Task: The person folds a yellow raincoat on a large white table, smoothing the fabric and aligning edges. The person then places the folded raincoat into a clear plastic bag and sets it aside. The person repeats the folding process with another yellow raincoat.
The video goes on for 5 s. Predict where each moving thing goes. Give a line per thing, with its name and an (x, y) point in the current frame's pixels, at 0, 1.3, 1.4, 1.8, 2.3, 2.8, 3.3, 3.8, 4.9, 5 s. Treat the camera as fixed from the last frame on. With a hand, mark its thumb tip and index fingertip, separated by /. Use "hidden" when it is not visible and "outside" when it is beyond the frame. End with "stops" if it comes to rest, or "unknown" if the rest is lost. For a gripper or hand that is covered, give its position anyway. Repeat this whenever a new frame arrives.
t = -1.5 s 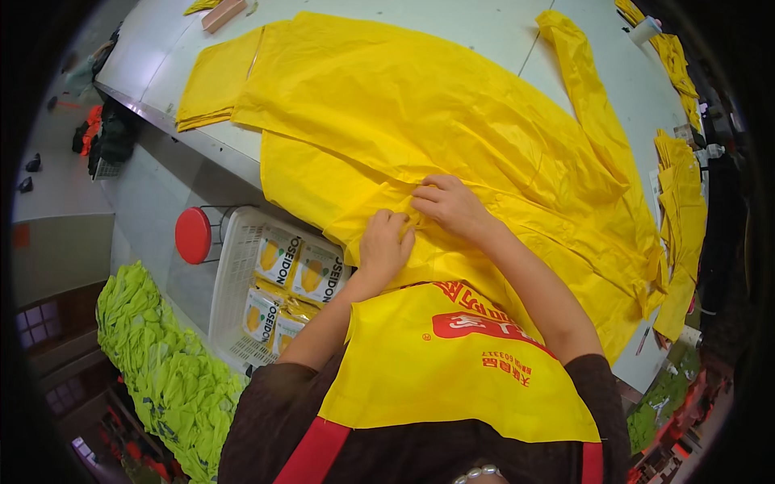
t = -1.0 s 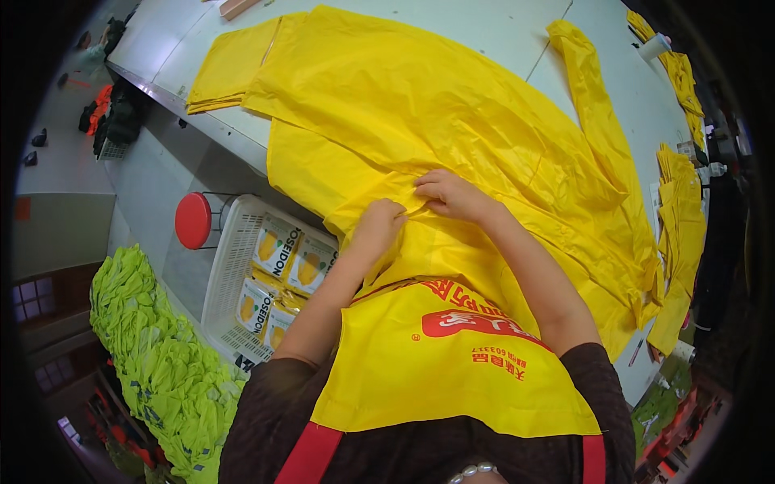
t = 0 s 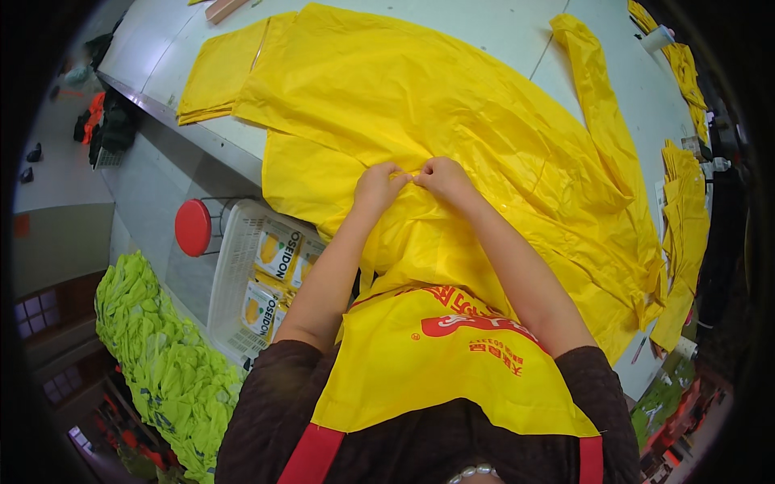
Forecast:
yellow raincoat: (458, 151) (569, 254) (574, 258) (551, 307) (413, 394) hidden (517, 148) (509, 145) (511, 108) (529, 122)
left hand: (409, 177)/(398, 174) (548, 330)/(551, 310) (541, 318)/(547, 295) (349, 441)/(331, 434) (147, 439)/(144, 440) unknown
right hand: (415, 180)/(424, 180) (556, 366)/(571, 339) (556, 355)/(570, 330) (610, 214)/(639, 206) (571, 433)/(540, 420) (611, 399)/(602, 381) (608, 333)/(608, 320) (574, 320)/(599, 315) (640, 341)/(633, 340) (643, 335)/(635, 338)

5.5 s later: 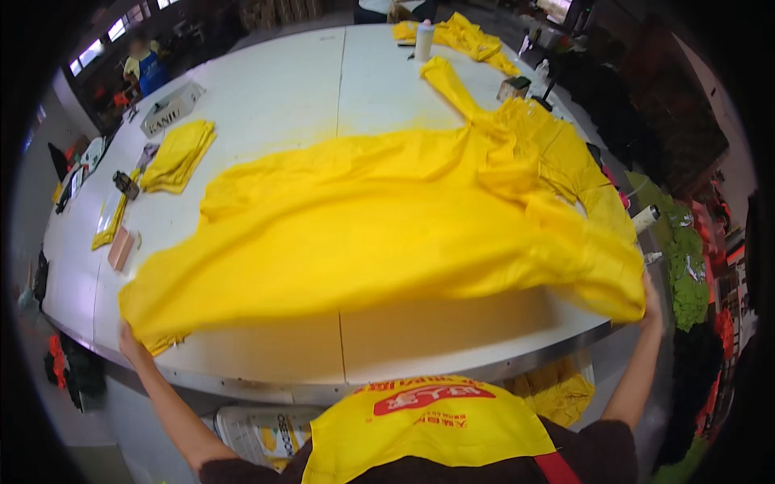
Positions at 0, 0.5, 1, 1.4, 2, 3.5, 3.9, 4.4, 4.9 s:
yellow raincoat: (381, 224) (388, 271) (389, 273) (348, 271) (350, 262) (279, 208) (321, 226) (370, 220) (429, 243)
left hand: (123, 321)/(126, 315) (178, 376)/(178, 377) (217, 391)/(223, 388) (220, 398)/(229, 395) (179, 386)/(177, 394) (90, 120)/(83, 133) (141, 140)/(134, 147) (256, 227)/(244, 203) (284, 284)/(265, 264)
right hand: (643, 270)/(627, 266) (602, 336)/(589, 346) (613, 353)/(606, 333) (508, 262)/(515, 235) (611, 235)/(617, 227) (498, 127)/(497, 126) (458, 127)/(458, 128) (456, 191)/(465, 169) (496, 237)/(514, 225)

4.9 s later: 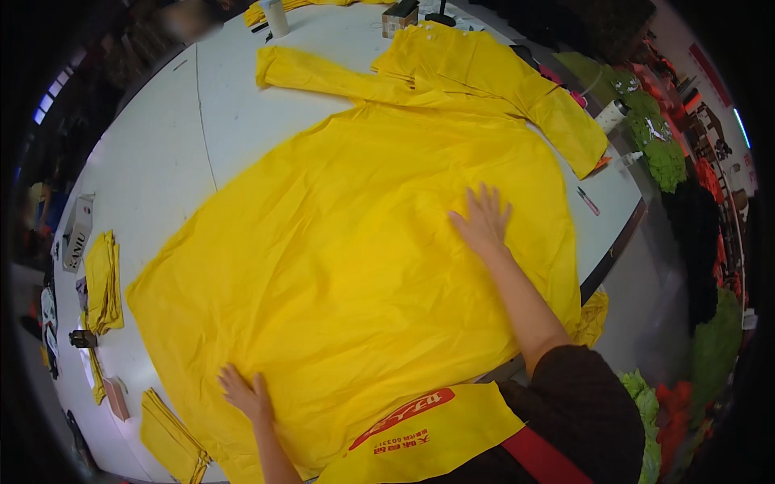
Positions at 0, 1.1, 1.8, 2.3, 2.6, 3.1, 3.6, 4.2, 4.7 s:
yellow raincoat: (369, 266) (385, 272) (314, 347) (296, 377) (290, 424) (296, 378) (325, 355) (413, 317) (411, 289)
left hand: (253, 374)/(226, 364) (285, 400)/(258, 399) (249, 463)/(243, 478) (230, 480)/(230, 474) (108, 457)/(107, 451) (215, 477)/(212, 473) (260, 421)/(236, 421) (438, 381)/(435, 360) (518, 371)/(527, 340)
right hand: (447, 217)/(464, 191) (572, 155)/(581, 147) (511, 237)/(517, 210) (472, 372)/(456, 368) (484, 332)/(475, 329) (471, 383)/(462, 379) (442, 382)/(435, 351) (538, 356)/(535, 356) (582, 328)/(577, 324)

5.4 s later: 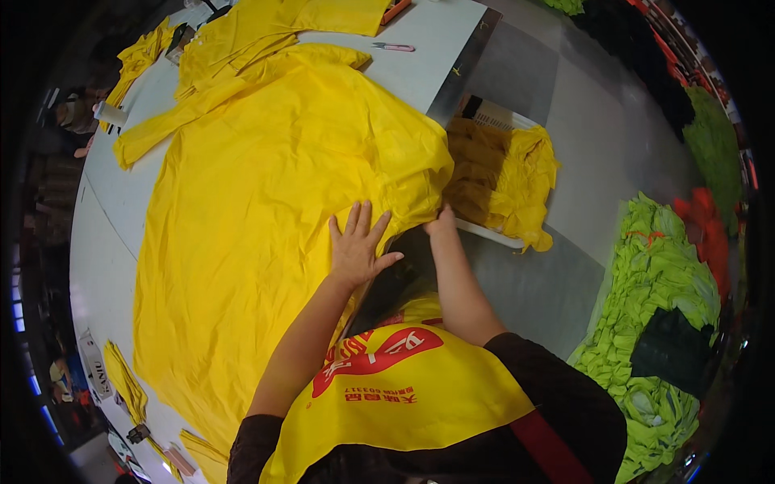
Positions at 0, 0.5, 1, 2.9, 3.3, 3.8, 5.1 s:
yellow raincoat: (266, 218) (238, 289) (245, 299) (245, 239) (248, 268) (234, 334) (219, 336)
right hand: (443, 193)/(428, 187) (349, 247)/(352, 210) (383, 248)/(354, 250) (390, 213)/(357, 194) (400, 234)/(382, 231) (409, 183)/(388, 184) (191, 236)/(178, 232)

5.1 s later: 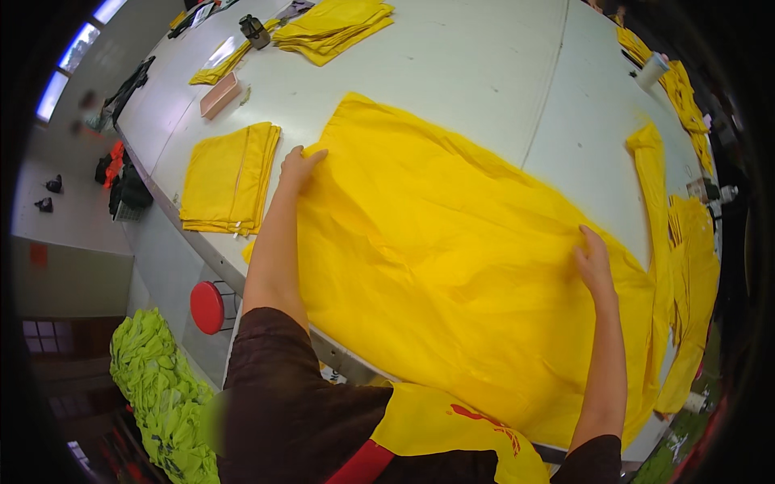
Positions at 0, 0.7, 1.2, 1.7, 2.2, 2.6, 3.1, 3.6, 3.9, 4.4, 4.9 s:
yellow raincoat: (460, 266) (440, 253) (426, 305) (427, 319) (439, 322) (443, 326) (418, 255) (425, 249) (442, 264) (438, 293) (451, 261)
left hand: (320, 156)/(305, 150) (360, 244)/(373, 237) (309, 287)/(316, 271) (339, 278)/(372, 278) (407, 320)/(433, 323) (376, 282)/(392, 282) (225, 201)/(220, 196) (277, 258)/(253, 241) (282, 257)/(266, 250) (277, 95)/(295, 74) (278, 215)/(267, 203)
right hand: (578, 250)/(583, 228) (426, 130)/(423, 119) (518, 343)/(517, 341) (482, 375)/(473, 378) (466, 406)/(460, 402) (483, 405)/(474, 403) (517, 137)/(512, 120) (413, 305)/(410, 260) (426, 380)/(418, 347) (470, 373)/(460, 349) (434, 369)/(431, 349)

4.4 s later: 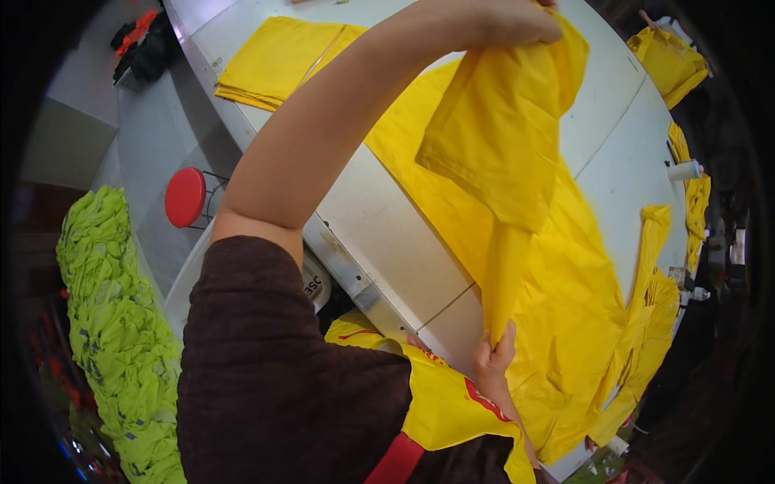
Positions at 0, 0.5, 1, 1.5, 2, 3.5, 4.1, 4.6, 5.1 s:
yellow raincoat: (533, 248) (508, 231) (496, 236) (488, 232) (508, 258) (547, 321) (544, 303) (566, 337) (544, 324)
left hand: (534, 30)/(531, 22) (344, 118)/(335, 101) (318, 125)/(307, 115) (290, 180)/(283, 177) (348, 110)/(348, 110) (487, 216)/(484, 194) (581, 310)/(597, 286) (587, 295)/(595, 277) (554, 207)/(560, 209)
right hand: (490, 337)/(493, 311) (455, 325)/(463, 304) (474, 327)/(485, 304) (490, 288)/(512, 274) (513, 271)/(518, 274) (574, 373)/(573, 365) (653, 283)/(649, 276) (659, 331)/(664, 314) (579, 385)/(594, 373)

